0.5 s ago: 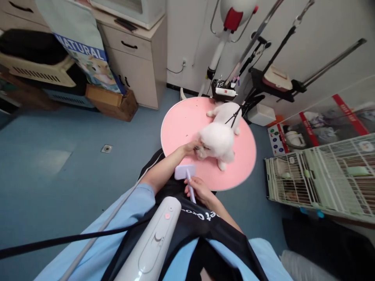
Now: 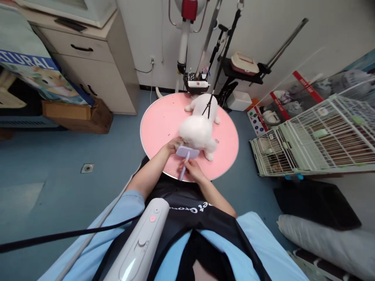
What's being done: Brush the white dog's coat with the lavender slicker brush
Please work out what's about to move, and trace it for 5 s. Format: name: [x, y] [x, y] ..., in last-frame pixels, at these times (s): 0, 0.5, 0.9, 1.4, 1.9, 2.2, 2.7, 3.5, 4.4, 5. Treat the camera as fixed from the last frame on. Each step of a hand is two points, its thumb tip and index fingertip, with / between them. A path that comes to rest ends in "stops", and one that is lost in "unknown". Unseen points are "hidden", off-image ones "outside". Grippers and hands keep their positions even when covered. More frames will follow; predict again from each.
lavender slicker brush: [187, 156] [181, 166] [191, 150] [189, 154] [179, 155] [189, 151] [200, 152] [207, 125] [202, 142] [198, 152]
white dog: [200, 127] [201, 124] [201, 122] [210, 124] [204, 123] [205, 122] [206, 119] [200, 119] [202, 118] [205, 121]
right hand: [184, 163]/[184, 166] [179, 168]/[179, 172] [184, 158]/[184, 162] [189, 155]/[187, 159] [183, 152]/[182, 157] [187, 151]/[187, 155] [199, 160]/[201, 157] [204, 122]/[203, 126] unknown

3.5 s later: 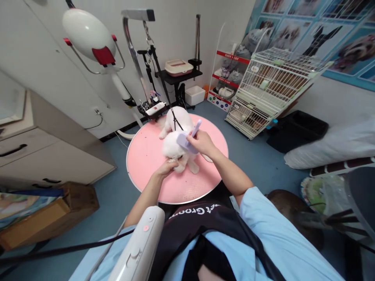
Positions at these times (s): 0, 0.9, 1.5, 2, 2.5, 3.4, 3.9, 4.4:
lavender slicker brush: [189, 140] [193, 155] [196, 164] [200, 145] [196, 156] [192, 156] [189, 159] [191, 156]

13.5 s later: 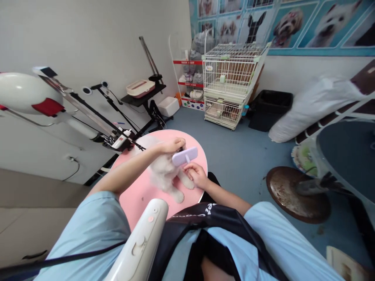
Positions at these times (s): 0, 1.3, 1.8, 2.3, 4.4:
lavender slicker brush: [186, 158] [163, 171] [151, 161] [155, 163] [179, 182]
right hand: [189, 175]/[186, 175] [168, 180]/[165, 182] [162, 175]/[155, 177] [162, 177]/[157, 167] [189, 179]/[186, 177]

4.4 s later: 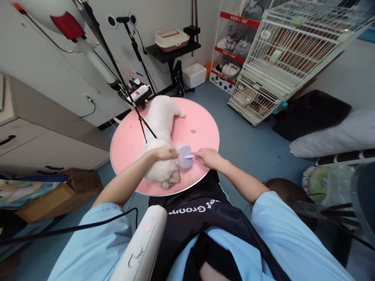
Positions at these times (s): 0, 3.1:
left hand: [179, 158]/[176, 160] [179, 147]/[181, 149]

